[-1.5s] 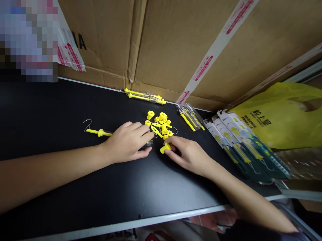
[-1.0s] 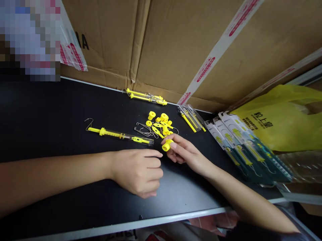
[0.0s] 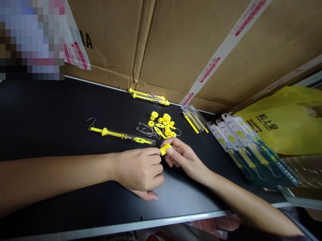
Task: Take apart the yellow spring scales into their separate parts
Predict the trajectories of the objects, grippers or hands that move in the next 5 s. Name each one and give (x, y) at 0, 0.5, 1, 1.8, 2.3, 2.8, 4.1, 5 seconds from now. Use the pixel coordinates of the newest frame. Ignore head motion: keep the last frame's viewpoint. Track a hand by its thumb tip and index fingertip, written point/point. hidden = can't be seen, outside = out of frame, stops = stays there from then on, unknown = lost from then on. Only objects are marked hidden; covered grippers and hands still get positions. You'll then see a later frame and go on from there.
yellow cylindrical top cap: (166, 149) (169, 146) (171, 146) (168, 149) (175, 129) (149, 119) stops
left hand: (160, 196)/(152, 176) (165, 171)/(155, 165) (161, 148)/(158, 148) (158, 151)/(159, 149) (156, 152)/(155, 150) (156, 153)/(156, 152) (159, 170)/(150, 168) (156, 173)/(149, 169)
right hand: (167, 149)/(164, 148) (172, 146)/(168, 146) (172, 150)/(170, 143) (168, 156)/(169, 147) (176, 133)/(175, 125) (149, 121)/(145, 112) (154, 132)/(154, 129) (153, 150)/(153, 145)

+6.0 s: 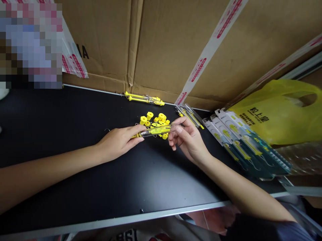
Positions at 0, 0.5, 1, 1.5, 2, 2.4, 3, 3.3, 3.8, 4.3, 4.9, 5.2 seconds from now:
clear plastic tube: (157, 130) (164, 131) (200, 114) (180, 119) stops
flat yellow slotted hanger piece: (159, 130) (160, 132) (160, 136) (152, 140) (152, 141) (154, 147) (154, 146) (153, 149) stops
yellow scale rod with spring: (132, 137) (131, 139) (131, 139) (132, 141) (132, 141) (133, 146) (139, 146) (141, 147) (140, 148) (139, 148) (128, 142) (129, 140)
left hand: (142, 138)/(145, 131) (143, 144)/(145, 134) (143, 143)/(144, 139) (143, 144)/(143, 142) (143, 145)/(144, 142) (142, 149)/(146, 147) (143, 148)/(145, 147) (144, 148)/(144, 149) stops
right hand: (176, 127)/(176, 125) (171, 133)/(166, 124) (212, 106)/(202, 105) (180, 122)/(178, 112) (180, 117)/(178, 113) (152, 152)/(148, 148) (157, 148)/(150, 146) (151, 153)/(147, 150) (152, 152)/(151, 156) (150, 153)/(150, 154) (148, 154)/(154, 156) (148, 154)/(155, 157)

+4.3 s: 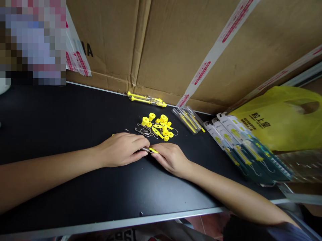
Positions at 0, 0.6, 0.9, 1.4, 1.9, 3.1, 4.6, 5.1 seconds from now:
flat yellow slotted hanger piece: (153, 151) (153, 152) (153, 152) (152, 153) (155, 151) (154, 148) (148, 126) (147, 127)
yellow scale rod with spring: (141, 149) (129, 142) (131, 141) (130, 141) (142, 148) hidden (141, 152) (144, 151)
right hand: (152, 155)/(151, 156) (150, 156)/(156, 158) (150, 156)/(156, 158) (151, 156)/(156, 160) (152, 156)/(152, 150) (156, 150)/(156, 153) (150, 129)/(150, 127) (153, 159)/(151, 151)

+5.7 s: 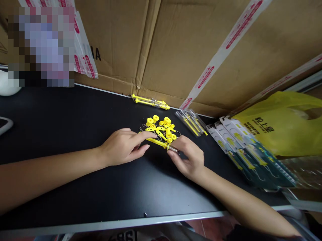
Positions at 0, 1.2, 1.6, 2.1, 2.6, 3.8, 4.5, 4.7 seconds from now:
metal wire hook: (142, 128) hidden hidden (162, 143) (157, 149) (157, 162) (157, 156) (157, 155)
yellow scale rod with spring: (158, 143) (153, 147) (155, 145) (150, 140) (146, 150) (151, 155) (152, 152) (154, 150)
yellow round end cap: (166, 146) (153, 147) (152, 146) (147, 140) hidden hidden hidden hidden
left hand: (146, 145)/(154, 136) (146, 150)/(158, 142) (146, 147)/(159, 140) (142, 142)/(154, 137) (149, 156)/(151, 146) (151, 172)/(144, 154) (152, 163)/(145, 151) (151, 162)/(149, 149)
right hand: (169, 152)/(169, 152) (158, 157)/(156, 148) (159, 154)/(160, 152) (163, 149)/(165, 151) (157, 160)/(159, 159) (161, 152)/(162, 155) (161, 148)/(163, 150) (161, 145)/(163, 147)

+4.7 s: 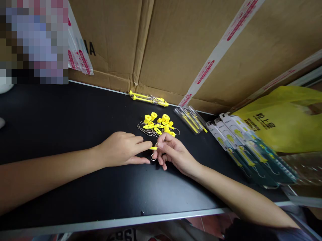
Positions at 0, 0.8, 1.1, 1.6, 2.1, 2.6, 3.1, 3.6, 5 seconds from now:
metal wire hook: (154, 153) (157, 150) (155, 152) (155, 154) (157, 153) (152, 154) (154, 154) (156, 155) (162, 147)
yellow scale rod with spring: (151, 149) (151, 146) (150, 147) (150, 148) (150, 147) (148, 148) (150, 148) (151, 148) (150, 159)
left hand: (148, 160)/(146, 148) (150, 155)/(146, 150) (155, 163)/(145, 149) (156, 165)/(143, 151) (155, 165)/(143, 151) (152, 167)/(143, 152) (155, 165)/(144, 152) (156, 167)/(144, 152) (157, 162)/(143, 158)
right hand: (158, 143)/(160, 145) (160, 140)/(161, 142) (159, 143)/(160, 145) (160, 142)/(158, 148) (159, 145)/(159, 149) (156, 146)/(155, 147) (158, 143)/(158, 147) (159, 143)/(160, 147) (165, 136)/(167, 143)

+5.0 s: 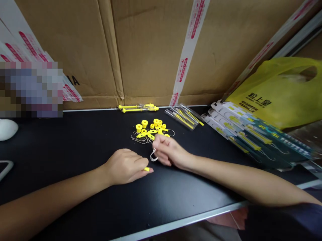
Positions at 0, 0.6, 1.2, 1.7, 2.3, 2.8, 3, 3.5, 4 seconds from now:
metal wire hook: (153, 155) (154, 149) (148, 138) hidden hidden hidden hidden hidden hidden
yellow scale rod with spring: (146, 169) (146, 160) (149, 159) (145, 158) (150, 143) (141, 152) (144, 154) (144, 138) (132, 126)
yellow round end cap: hidden hidden hidden hidden (142, 146) (146, 152) (148, 154) (159, 135) (155, 141)
left hand: (152, 171)/(140, 169) (145, 161)/(140, 164) (148, 160)/(147, 160) (147, 158)/(141, 160) (143, 151)/(142, 138) (147, 155)/(142, 157) (148, 158)/(143, 159) (137, 140)/(136, 146) (134, 134)/(135, 137)
right hand: (153, 144)/(159, 150) (153, 148)/(158, 149) (149, 135)/(149, 133) (147, 162)/(149, 159) (164, 135)/(163, 143) (151, 159)/(147, 149) (150, 157)/(147, 149) (158, 139)/(159, 132) (154, 145)/(157, 141)

